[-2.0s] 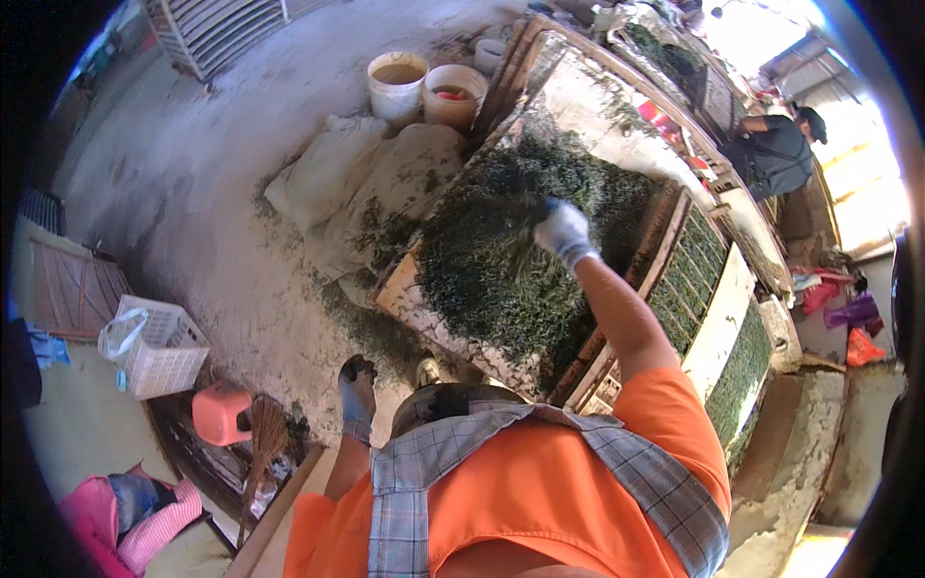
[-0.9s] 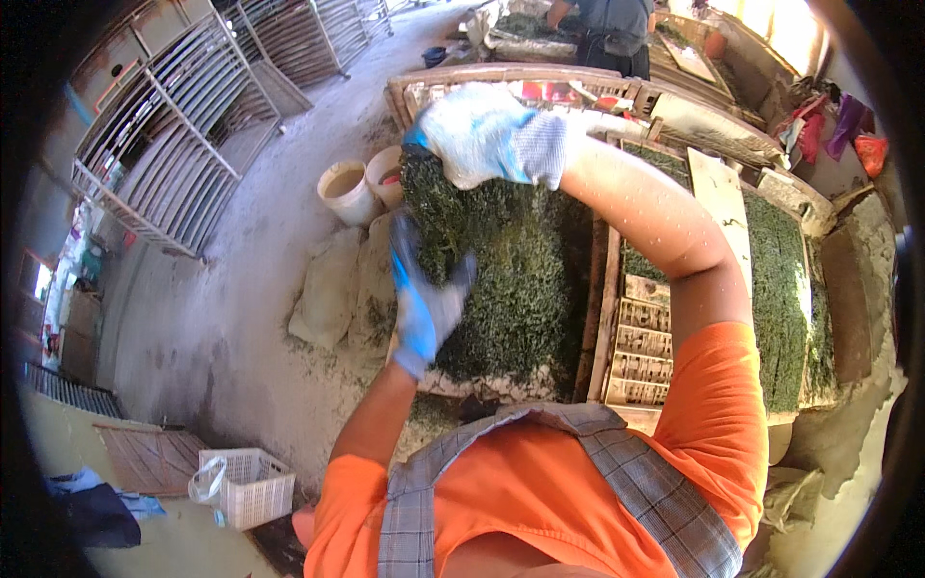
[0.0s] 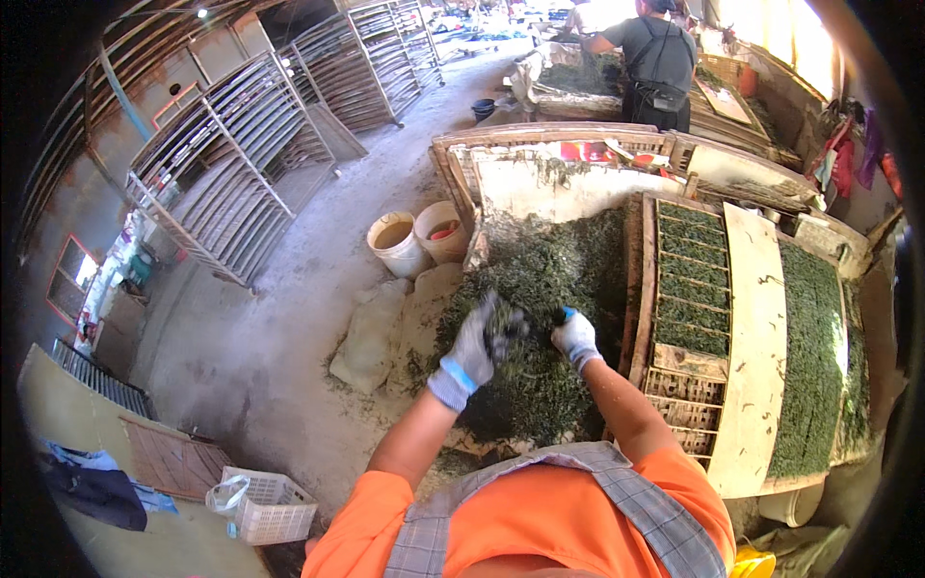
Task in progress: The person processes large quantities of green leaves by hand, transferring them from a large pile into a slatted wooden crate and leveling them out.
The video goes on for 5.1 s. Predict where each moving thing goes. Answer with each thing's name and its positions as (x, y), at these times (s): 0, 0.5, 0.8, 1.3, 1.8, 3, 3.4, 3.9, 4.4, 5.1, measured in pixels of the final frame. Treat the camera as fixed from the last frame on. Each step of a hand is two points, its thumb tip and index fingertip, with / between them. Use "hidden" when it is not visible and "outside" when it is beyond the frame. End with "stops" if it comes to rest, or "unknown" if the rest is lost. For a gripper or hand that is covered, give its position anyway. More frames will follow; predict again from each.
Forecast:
bunch of stringy green leaves: (517, 324) (501, 242) (528, 313) (483, 251) (418, 176) (485, 355) (727, 420) (667, 378) (703, 390) (704, 380)
left hand: (491, 296)/(511, 297) (470, 296)/(487, 284) (522, 287)/(543, 282) (484, 205)/(499, 207) (384, 115)/(415, 112) (510, 357)/(524, 351) (682, 462)/(695, 447) (618, 371)/(614, 366) (644, 379)/(633, 349) (674, 415)/(683, 400)
right hand: (556, 327)/(554, 315) (528, 222)/(528, 209) (520, 267)/(516, 238) (501, 306)/(489, 273) (547, 369)/(544, 352) (564, 393)/(550, 382) (734, 394)/(713, 381) (693, 378)/(688, 377) (745, 385)/(735, 399) (721, 408)/(720, 398)

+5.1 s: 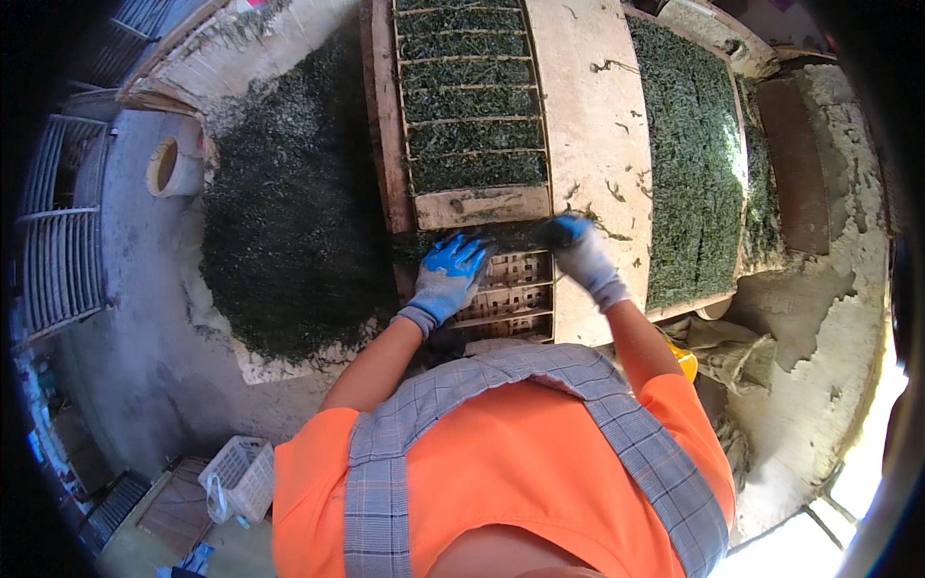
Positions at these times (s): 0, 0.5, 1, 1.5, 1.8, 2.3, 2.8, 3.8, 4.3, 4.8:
bunch of stringy green leaves: (499, 236) (462, 241) (459, 244) (459, 244) (459, 244) (459, 244) (495, 235) (471, 237) (455, 245) (491, 234)
small handful of green leaves: hidden hidden hidden hidden (290, 112) (452, 157) (488, 224) hidden hidden hidden
left hand: (484, 267)/(491, 245) (413, 203)/(423, 199) (343, 76)/(339, 67) (366, 124)/(348, 116) (291, 118)/(299, 121) (427, 170)/(454, 118) (429, 239)/(401, 186) (516, 264)/(519, 228) (509, 248)/(545, 227) (473, 262)/(491, 234)
right hand: (552, 244)/(548, 230) (502, 246)/(512, 239) (513, 263)/(516, 251) (516, 264)/(519, 249) (495, 250)/(509, 238) (485, 184)/(464, 168) (563, 235)/(558, 212) (529, 222)/(523, 199) (531, 281)/(517, 264) (524, 253)/(512, 228)

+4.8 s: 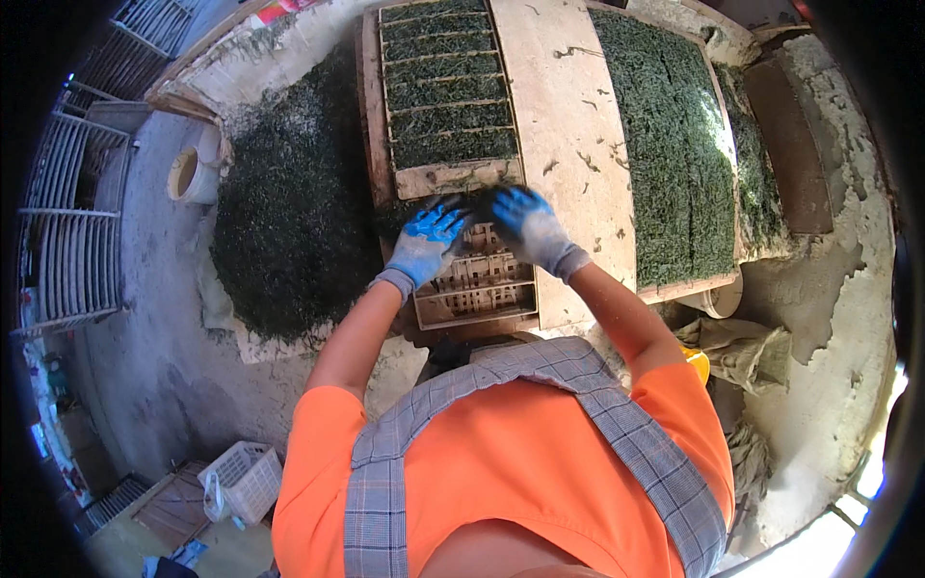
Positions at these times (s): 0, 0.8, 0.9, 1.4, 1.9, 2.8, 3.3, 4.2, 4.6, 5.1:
short flat wooden slat: (458, 176) (458, 176) (458, 176) (458, 176) (458, 176) (458, 176) (457, 211) (469, 203) stops
bunch of stringy green leaves: (470, 208) (423, 218) (411, 210) (458, 207) (472, 209) (464, 209) hidden hidden hidden hidden
bunch of stringy green leaves: hidden hidden hidden hidden hidden hidden hidden (257, 222) (222, 207) (118, 184)
left hand: (456, 238)/(471, 210) (470, 248)/(455, 222) (467, 234)/(448, 210) (458, 238)/(441, 214) (397, 270)/(385, 252) (430, 222)/(400, 205) (440, 243)/(430, 219) (289, 392)/(288, 389) (252, 351)/(255, 341) (169, 212)/(187, 179)
right hand: (505, 229)/(490, 203) (424, 196)/(415, 179) (400, 195)/(398, 179) (479, 201)/(474, 186) (410, 217)/(402, 200) (479, 175)/(488, 144) (476, 229)/(474, 199) (272, 223)/(271, 215) (235, 193)/(222, 171) (104, 157)/(106, 134)

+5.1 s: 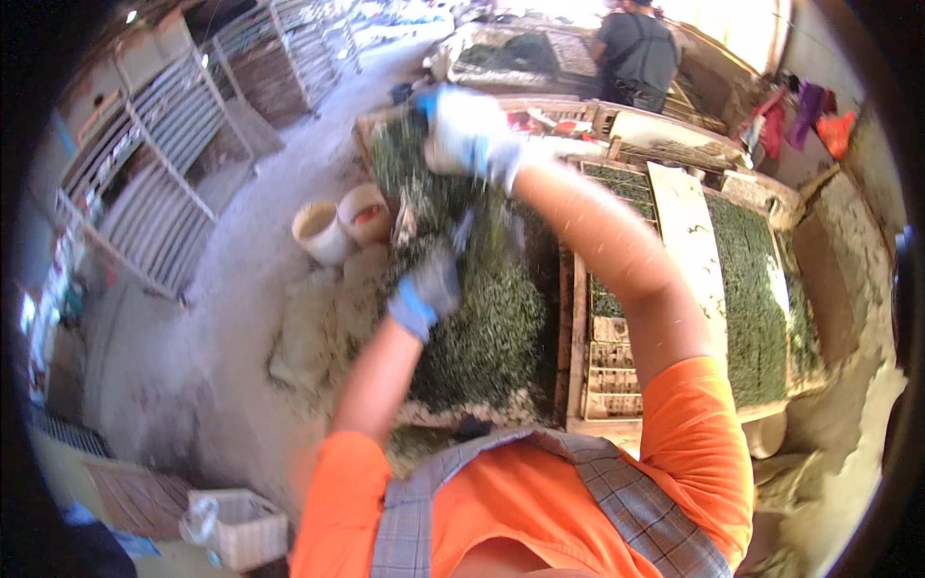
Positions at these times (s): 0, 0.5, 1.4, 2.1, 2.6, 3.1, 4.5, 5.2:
bunch of stringy green leaves: (419, 166) (427, 204) (443, 303) (376, 179) (379, 158) (412, 220) (699, 373) (625, 355)
left hand: (475, 226)/(493, 214) (392, 187)/(409, 174) (426, 287)/(440, 290) (380, 130)/(393, 144) (341, 83)/(369, 88) (386, 159)/(407, 163) (677, 391)/(684, 393) (572, 358)/(562, 328)
right hand: (432, 133)/(433, 117) (484, 349)/(481, 327) (493, 374)/(480, 346) (485, 349)/(485, 346) (477, 326)/(471, 314) (413, 293)/(419, 278) (700, 339)/(683, 338) (644, 353)/(648, 354)

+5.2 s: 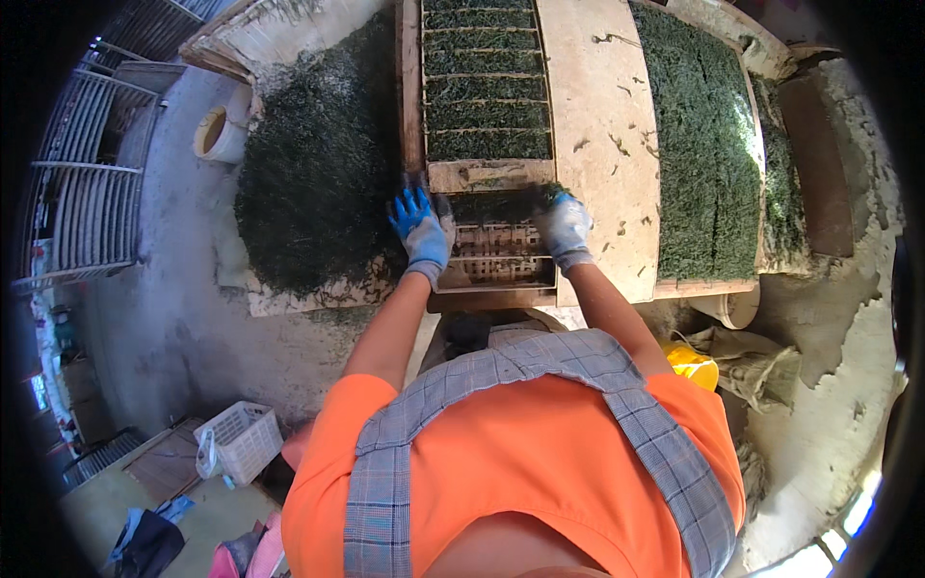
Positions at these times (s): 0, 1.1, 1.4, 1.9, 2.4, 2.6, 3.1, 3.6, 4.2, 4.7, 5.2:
small handful of green leaves: hidden hidden hidden hidden hidden hidden (317, 16) (505, 142) (489, 200) hidden hidden
left hand: (433, 211)/(414, 178) (429, 252)/(419, 239) (341, 211)/(325, 201) (369, 68)/(363, 66) (385, 73)/(381, 69) (385, 94)/(375, 75) (314, 22)/(319, 3) (471, 150)/(488, 120) (479, 237)/(475, 208) (468, 247)/(475, 213) (522, 245)/(526, 220)
right hand: (534, 199)/(545, 199) (503, 202)/(492, 181) (574, 120)/(577, 108) (574, 145)/(585, 110) (583, 133)/(588, 113) (578, 142)/(588, 114) (570, 133)/(580, 107) (500, 150)/(487, 132) (513, 240)/(504, 212) (531, 239)/(527, 212) (551, 209)/(548, 185)

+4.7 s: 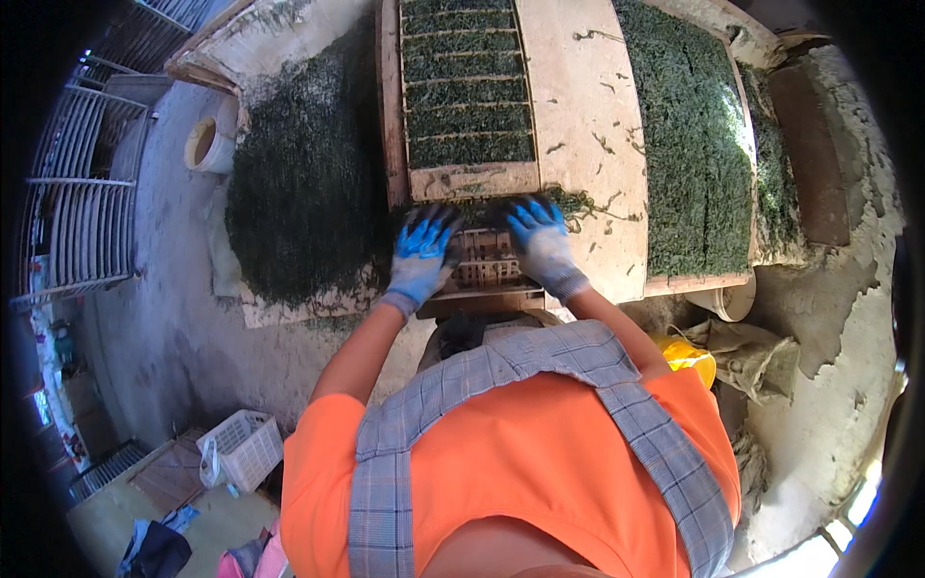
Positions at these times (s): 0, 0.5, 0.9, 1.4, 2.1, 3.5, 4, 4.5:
bunch of stringy green leaves: (481, 212) (489, 205) (484, 212) (487, 210) (457, 219) (472, 216) stops
left hand: (454, 254)/(459, 218) (507, 248)/(511, 223) (463, 236)/(472, 193) (494, 246)/(503, 216) (437, 268)/(432, 236) (381, 295)/(347, 287) (380, 245)/(375, 222) (446, 251)/(445, 217)
right hand: (517, 242)/(510, 215) (535, 211)/(531, 186) (533, 240)/(521, 218) (532, 215)/(522, 206) (483, 241)/(475, 211) (575, 171)/(578, 147) (565, 168)/(572, 144) (481, 238)/(464, 212)

